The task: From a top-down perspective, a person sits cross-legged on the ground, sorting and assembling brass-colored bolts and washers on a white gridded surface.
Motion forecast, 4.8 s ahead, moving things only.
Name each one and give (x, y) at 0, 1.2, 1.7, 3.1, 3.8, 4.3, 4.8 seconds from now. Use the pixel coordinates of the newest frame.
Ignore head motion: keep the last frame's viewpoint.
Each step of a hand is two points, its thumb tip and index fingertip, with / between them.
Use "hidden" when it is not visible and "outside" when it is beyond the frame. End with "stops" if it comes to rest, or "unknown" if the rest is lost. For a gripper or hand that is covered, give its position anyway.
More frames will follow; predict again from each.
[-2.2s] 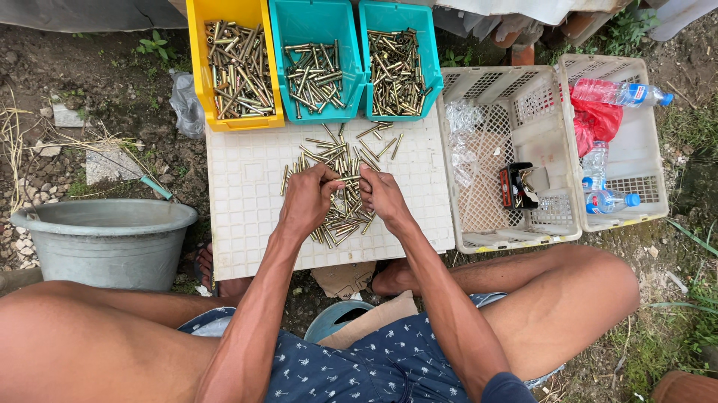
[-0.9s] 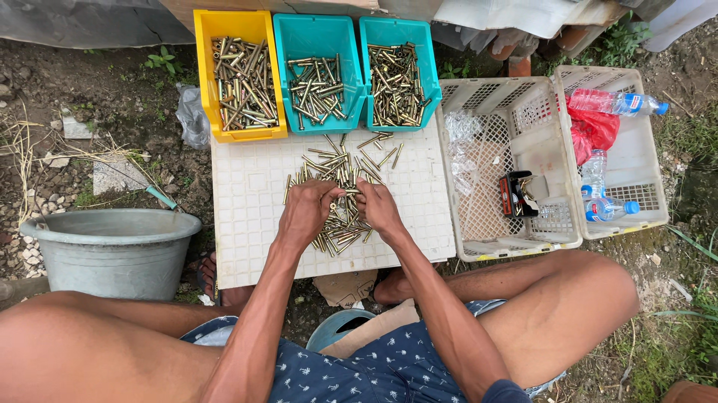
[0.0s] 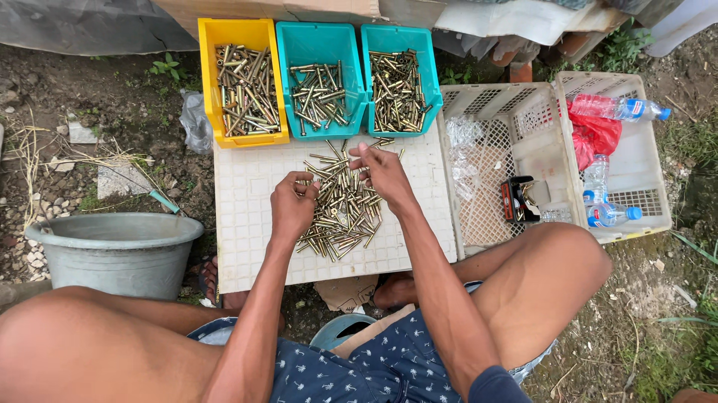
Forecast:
brass-colored anchor bolt: hidden hidden (335, 190) (335, 186) (322, 191) stops
left hand: (315, 192)/(313, 186) (327, 208)/(330, 204) (338, 194)/(340, 184) (339, 201)/(343, 184) (320, 184)/(323, 179) (318, 186)/(321, 182) (325, 192)/(325, 186)
right hand: (363, 151)/(352, 159) (347, 224)/(351, 213) (339, 204)/(337, 194) (340, 189)/(344, 181) (337, 201)/(335, 195) (339, 218)/(337, 214) (344, 201)/(343, 193)

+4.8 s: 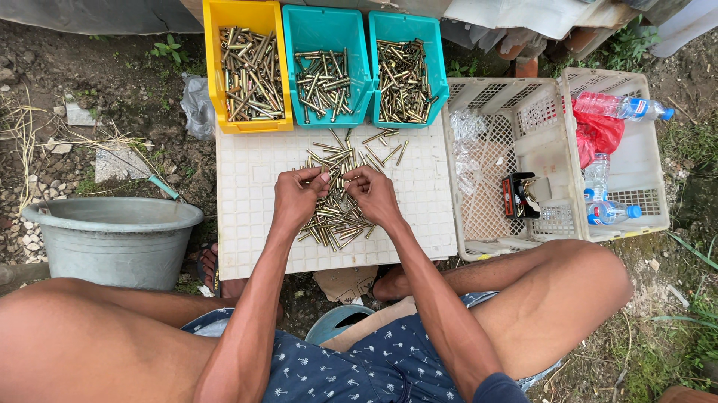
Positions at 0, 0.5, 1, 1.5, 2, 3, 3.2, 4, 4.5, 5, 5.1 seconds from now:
brass-colored anchor bolt: (323, 177) (335, 180) (321, 178) (321, 179) (322, 181) (336, 187) (337, 182) (336, 181) (332, 178) (324, 176) (324, 176)
left hand: (329, 181)/(330, 175) (338, 192)/(338, 183) (328, 184)/(327, 176) (328, 187)/(327, 179) (328, 190)/(327, 180) (340, 197)/(343, 182) (335, 193)/(337, 183) (336, 193)/(339, 182) (337, 189)/(335, 178) (328, 185)/(324, 175) (328, 186)/(324, 175)
right hand: (348, 191)/(347, 183) (338, 177)/(338, 167) (341, 200)/(338, 194) (340, 202)/(335, 197) (342, 201)/(341, 198) (345, 191)/(340, 187) (345, 186)/(343, 175) (340, 177)/(341, 171) (343, 174)/(339, 173) (340, 205)/(336, 203) (341, 206)/(338, 204)

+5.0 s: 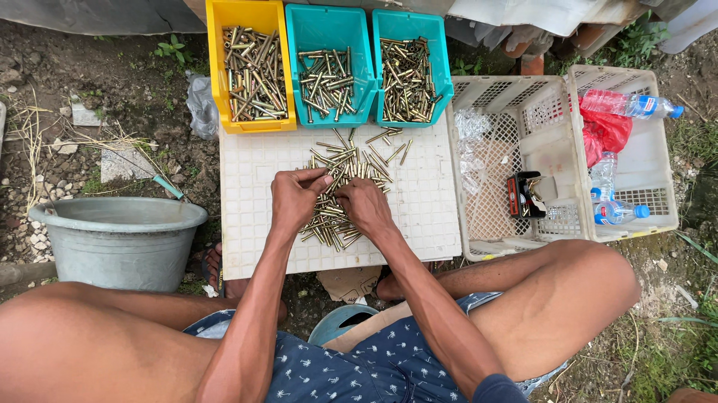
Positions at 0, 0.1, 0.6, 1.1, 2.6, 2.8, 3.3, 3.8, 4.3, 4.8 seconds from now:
brass-colored anchor bolt: (326, 176) (326, 176) (329, 179) (328, 178) (329, 182) (328, 183) (339, 183) (340, 188) (340, 189) (345, 185)
left hand: (331, 184)/(326, 174) (330, 185)/(327, 175) (333, 188)/(330, 178) (332, 189)/(331, 176) (333, 194)/(332, 180) (330, 193)/(331, 181) (331, 197)/(338, 185) (331, 198)/(340, 190) (339, 201)/(346, 194) (349, 196)/(350, 182)
right hand: (343, 204)/(339, 203) (344, 206)/(341, 203) (341, 208)/(339, 202) (340, 206)/(338, 203) (336, 214)/(340, 208) (343, 198)/(340, 193) (346, 188)/(344, 180) (345, 191)/(345, 188) (348, 185)/(362, 205) (348, 192)/(358, 182)

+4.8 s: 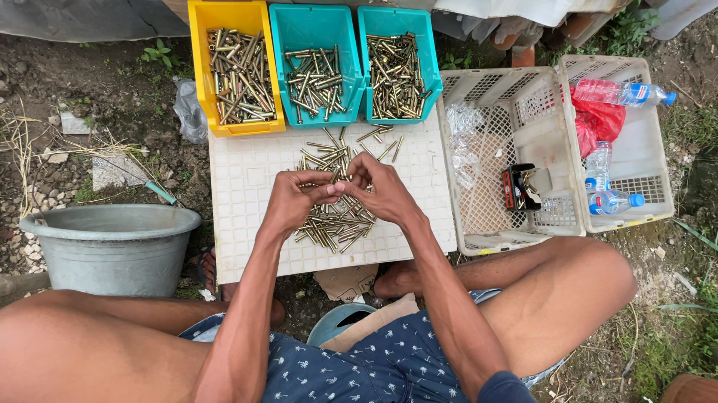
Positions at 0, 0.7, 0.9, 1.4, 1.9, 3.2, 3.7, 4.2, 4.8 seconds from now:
brass-colored anchor bolt: (334, 185) (333, 165) (329, 166) (330, 170) (330, 171) (330, 168) (333, 168) (337, 171) (339, 173)
left hand: (339, 195)/(339, 181) (317, 166)/(326, 172) (317, 167)/(323, 171) (318, 169)/(324, 172) (318, 168)/(324, 170) (317, 166)/(323, 165) (318, 166)/(324, 164) (321, 168)/(328, 166) (324, 169)/(331, 168)
right hand: (338, 192)/(347, 182) (344, 178)/(341, 162) (343, 175)/(339, 179) (346, 178)/(348, 194) (346, 178)/(350, 196) (347, 175)/(349, 205) (352, 166)/(357, 201) (351, 170)/(360, 202) (350, 174)/(359, 200)

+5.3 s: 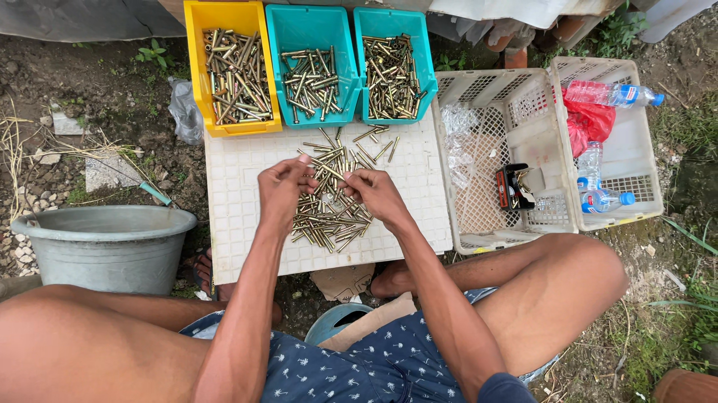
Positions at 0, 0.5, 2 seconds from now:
left hand: (307, 163)/(312, 167) (307, 177)/(311, 179) (313, 186)/(315, 185)
right hand: (343, 182)/(340, 192) (349, 141)/(346, 138) (336, 198)/(337, 191)

